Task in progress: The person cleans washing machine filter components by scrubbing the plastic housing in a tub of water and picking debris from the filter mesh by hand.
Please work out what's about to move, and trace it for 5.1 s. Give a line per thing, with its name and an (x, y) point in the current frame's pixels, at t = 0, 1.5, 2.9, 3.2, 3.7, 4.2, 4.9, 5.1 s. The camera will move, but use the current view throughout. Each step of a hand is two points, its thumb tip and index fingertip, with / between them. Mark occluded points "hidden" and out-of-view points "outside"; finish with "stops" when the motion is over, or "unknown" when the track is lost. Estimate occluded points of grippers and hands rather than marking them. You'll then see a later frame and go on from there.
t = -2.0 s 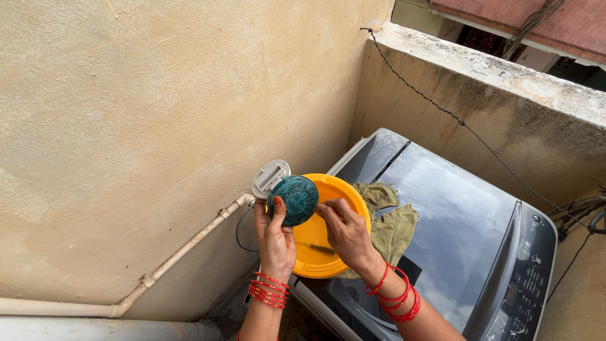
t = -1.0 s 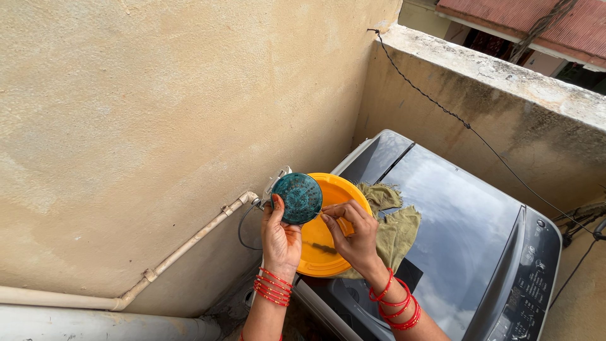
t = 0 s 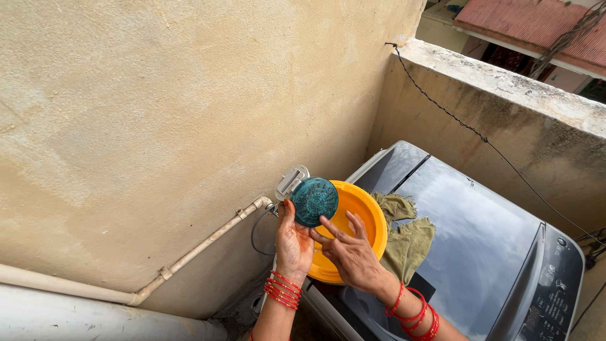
left hand: (285, 202)/(294, 191) (291, 206)/(295, 193) (299, 202)/(309, 203) (297, 201)/(309, 204) (300, 201)/(310, 199) (298, 202)/(309, 198) (260, 202)/(268, 203) (260, 206)/(267, 205)
right hand: (327, 251)/(328, 250) (345, 231)/(329, 219) (333, 223)/(340, 219) (328, 225)/(335, 221) (328, 226)/(334, 223) (334, 225)/(339, 222) (337, 213)/(340, 205) (338, 210)/(341, 202)

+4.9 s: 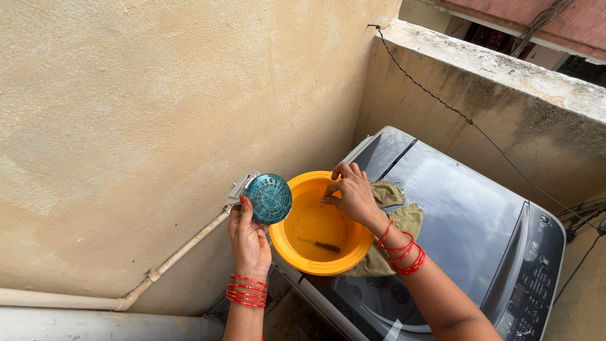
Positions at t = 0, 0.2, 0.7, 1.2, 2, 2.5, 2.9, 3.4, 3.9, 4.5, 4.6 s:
left hand: (243, 197)/(252, 198) (244, 201)/(252, 200) (262, 199)/(267, 192) (275, 200)/(290, 191) (278, 201)/(286, 190) (279, 201)/(286, 189) (282, 200)/(287, 185) stops
right hand: (324, 204)/(327, 195) (325, 200)/(327, 192) (339, 216)/(346, 212) (330, 210)/(334, 207) (321, 214)/(327, 212) (326, 211)/(332, 211) (320, 212)/(328, 210) (320, 218)/(325, 215) (320, 212)/(328, 210) stops

